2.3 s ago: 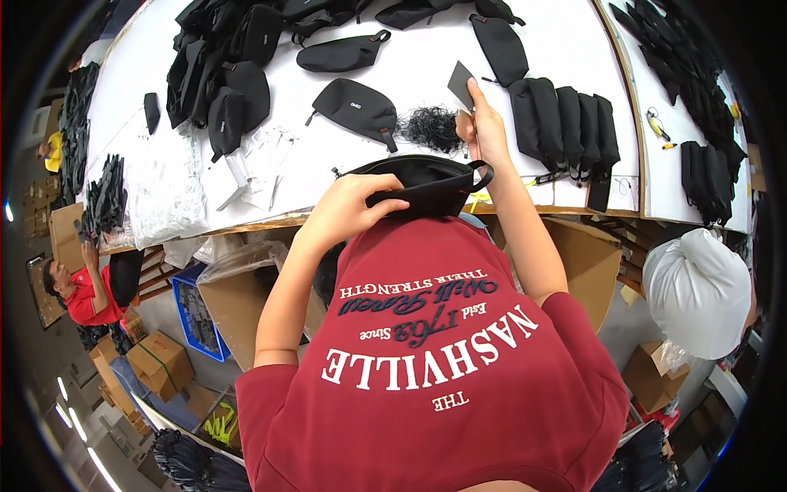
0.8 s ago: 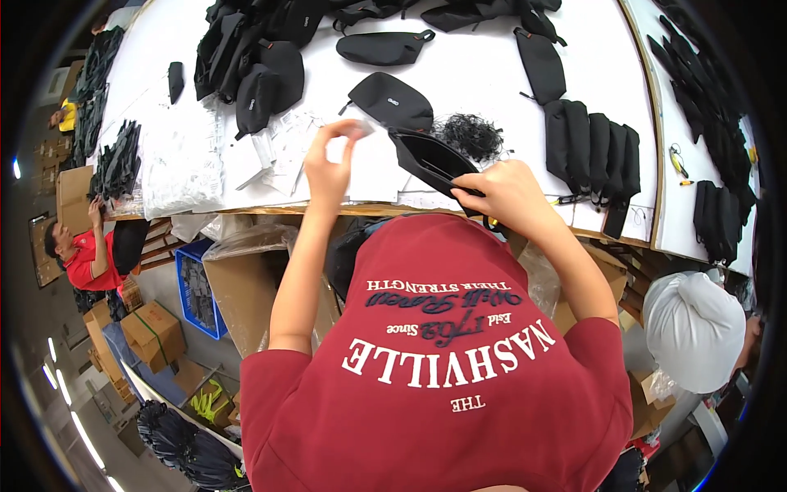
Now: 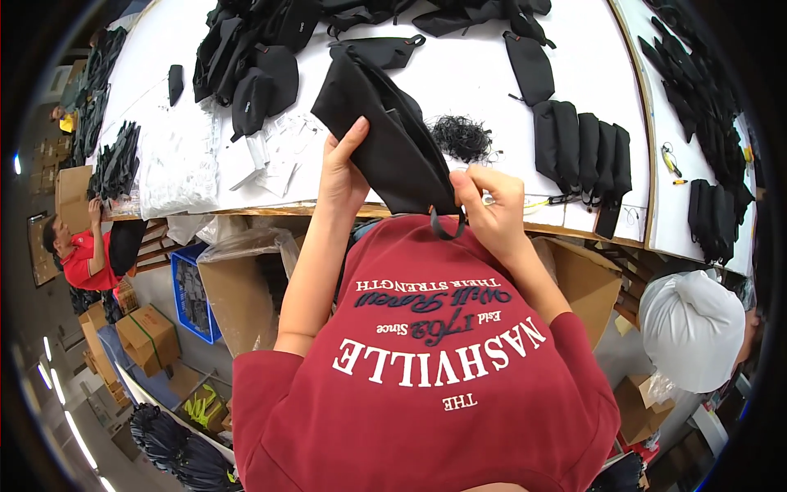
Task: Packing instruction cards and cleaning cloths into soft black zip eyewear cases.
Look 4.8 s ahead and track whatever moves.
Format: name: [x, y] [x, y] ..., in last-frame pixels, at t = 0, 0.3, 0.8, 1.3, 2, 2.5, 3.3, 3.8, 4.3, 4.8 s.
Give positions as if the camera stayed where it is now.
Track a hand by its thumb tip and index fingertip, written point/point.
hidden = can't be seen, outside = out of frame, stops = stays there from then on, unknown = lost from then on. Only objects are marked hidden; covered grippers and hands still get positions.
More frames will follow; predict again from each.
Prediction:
black zip eyewear case: [387, 133] [431, 161] [441, 203] [396, 162] [448, 178] [446, 215] [665, 145] [635, 160] stops
left hand: [360, 124]/[366, 110] [402, 141]/[412, 130] [422, 146]/[427, 135] [362, 110]/[386, 111] [379, 179]/[340, 120] [399, 198]/[402, 174] [320, 174]/[290, 159] [327, 174]/[308, 164] [356, 183]/[330, 182] [342, 184]/[335, 176]
right hand: [456, 167]/[464, 178] [438, 160]/[447, 144] [475, 107]/[477, 85] [437, 210]/[432, 199] [458, 180]/[437, 157] [461, 198]/[451, 173] [650, 175]/[662, 171] [632, 190]/[638, 172] [456, 168]/[456, 166] [480, 130]/[486, 129]

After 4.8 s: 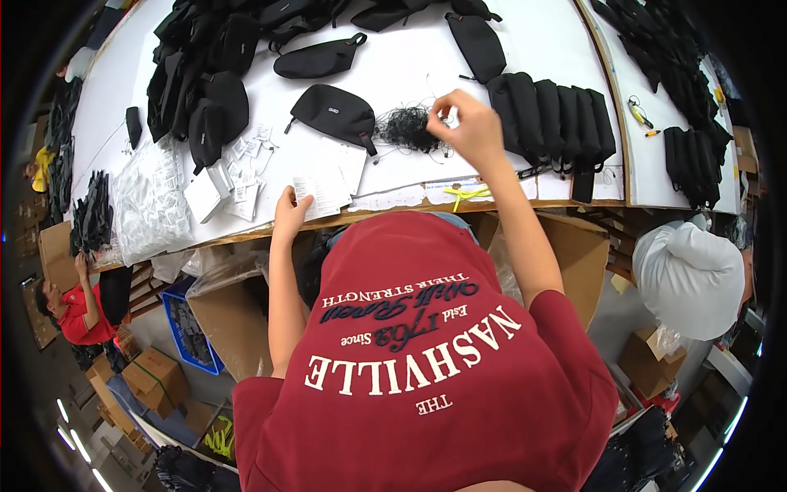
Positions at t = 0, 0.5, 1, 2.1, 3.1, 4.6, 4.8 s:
black and white folded card tag: [322, 192] [350, 171] [353, 184] [379, 188] [388, 188] [439, 188] [437, 181]
thin black tag string: [430, 117] [388, 151] [396, 151] [401, 161] [406, 165] [437, 147] [438, 143]
left hand: [310, 194]/[302, 187] [371, 185]/[355, 156] [372, 169]/[373, 163] [410, 204]/[375, 158] [393, 196]/[390, 176] [367, 145]/[372, 135] [366, 147]/[373, 136]
right hand: [435, 118]/[442, 116] [401, 147]/[403, 148] [406, 160]/[411, 157] [405, 169]/[409, 162] [408, 170]/[414, 159] [443, 147]/[434, 149] [444, 142]/[435, 144]

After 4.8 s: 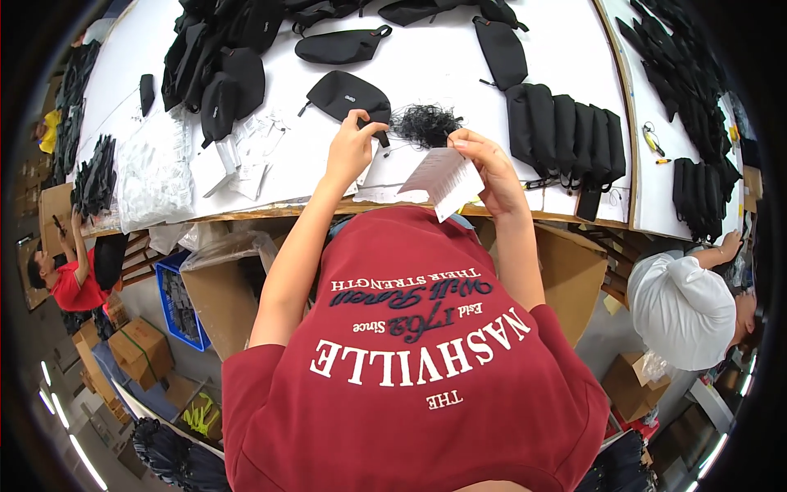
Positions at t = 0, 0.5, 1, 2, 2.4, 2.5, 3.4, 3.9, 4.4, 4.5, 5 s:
black zip eyewear case: [349, 97] [365, 106] [382, 125] [405, 150] [407, 153] [409, 158] [400, 179] [388, 170] [381, 184] [381, 186] [366, 168]
black and white folded card tag: [445, 181] hidden hidden hidden hidden hidden [453, 223] hidden hidden hidden [451, 211]
thin black tag string: [450, 143] [415, 143] hidden hidden hidden hidden hidden hidden hidden hidden hidden
left hand: [376, 139]/[384, 129] [378, 133]/[372, 130] [392, 153]/[391, 149] [407, 160]/[403, 161] [408, 166]/[404, 165] [410, 167]/[405, 166] [440, 235]/[432, 230] [363, 183]/[368, 164] [360, 197]/[363, 183] [360, 197]/[363, 183] [346, 195]/[334, 185]
right hand: [456, 142]/[447, 143] [428, 144]/[428, 145] [408, 155]/[411, 154] [431, 152]/[430, 140] [423, 158]/[428, 146] [422, 159]/[427, 148] [376, 175]/[394, 153] [401, 160]/[405, 154] [392, 175]/[392, 165] [391, 176]/[391, 166] [430, 182]/[417, 168]

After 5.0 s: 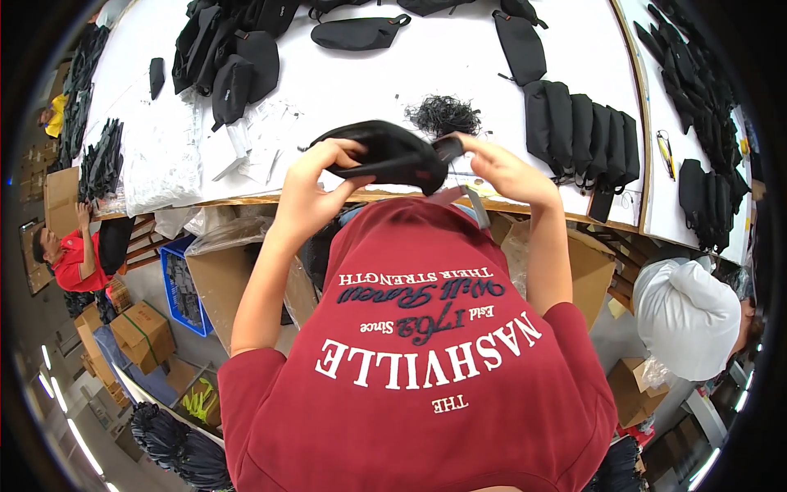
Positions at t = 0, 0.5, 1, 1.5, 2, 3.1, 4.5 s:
black zip eyewear case: [384, 155] [388, 171] [425, 182] [420, 182] [400, 157] [397, 151] [390, 180]
black and white folded card tag: [467, 203] [561, 127] [500, 71] [495, 78] [464, 79] hidden hidden
left hand: [362, 181]/[350, 170] [363, 186]/[344, 182] [406, 205]/[387, 192] [405, 204]/[383, 191] [382, 180]/[374, 163] [298, 103]/[296, 99] [368, 82]/[390, 80]
right hand: [450, 172]/[435, 158] [589, 151]/[533, 112] [508, 72]/[493, 87] [504, 75]/[494, 91] [464, 91]/[475, 113] [444, 179]/[446, 169] [430, 119]/[433, 109]

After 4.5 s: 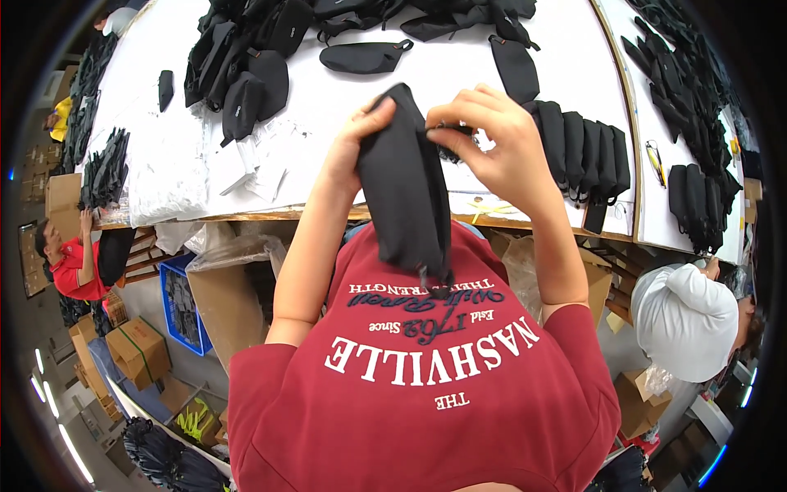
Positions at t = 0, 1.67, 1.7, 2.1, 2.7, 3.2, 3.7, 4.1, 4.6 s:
black zip eyewear case: [406, 184] [431, 169] [433, 175] [437, 188] [566, 126] [619, 161] stops
left hand: [381, 100]/[400, 99] [382, 180]/[371, 150] [385, 185]/[372, 146] [377, 171]/[385, 163] [426, 188]/[442, 201] [308, 173]/[282, 157] [326, 184]/[302, 173] [325, 180]/[307, 189] [325, 161]/[310, 152]
right hand: [439, 133]/[442, 123] [517, 165]/[486, 135] [507, 173]/[488, 140] [493, 174]/[493, 162] [586, 152]/[597, 150] [624, 181]/[621, 180] [502, 162]/[505, 159] [464, 180]/[470, 178] [461, 183]/[467, 181]

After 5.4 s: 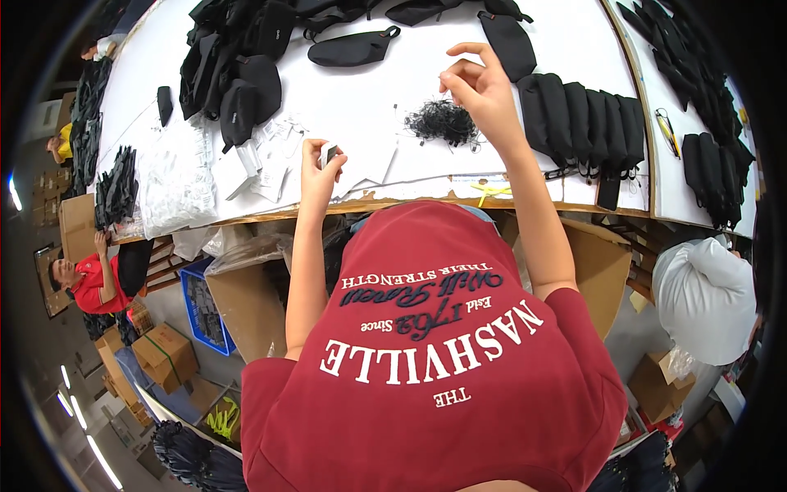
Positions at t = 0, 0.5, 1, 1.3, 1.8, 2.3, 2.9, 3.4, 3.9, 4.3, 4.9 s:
black zip eyewear case: [332, 17] [332, 17] [332, 17] [332, 17] [332, 17] [332, 17] [321, 22] [350, 93] [359, 119] [361, 131] [364, 139]
black and white folded card tag: [332, 159] [370, 176] [381, 172] [371, 176] [329, 186] [315, 155] [358, 127] [362, 150] hidden hidden hidden
thin black tag string: [443, 89] [392, 124] [390, 126] [376, 133] [329, 146] [309, 119] [358, 99] hidden hidden hidden hidden
left hand: [345, 154]/[330, 145] [384, 155]/[372, 159] [386, 154]/[381, 151] [367, 152]/[367, 149] [302, 148]/[317, 153] [302, 101]/[309, 106] [343, 25]/[338, 29] [340, 108]/[351, 100] [351, 144]/[354, 145] [353, 165]/[354, 165] [356, 182]/[356, 180]
right hand: [444, 75]/[448, 55] [395, 143]/[400, 129] [401, 148]/[403, 139] [383, 148]/[383, 141] [335, 151]/[339, 147] [313, 137]/[320, 140] [346, 120]/[349, 124] [354, 116]/[359, 116] [361, 154]/[366, 151] [363, 172]/[366, 170] [368, 188]/[372, 185]

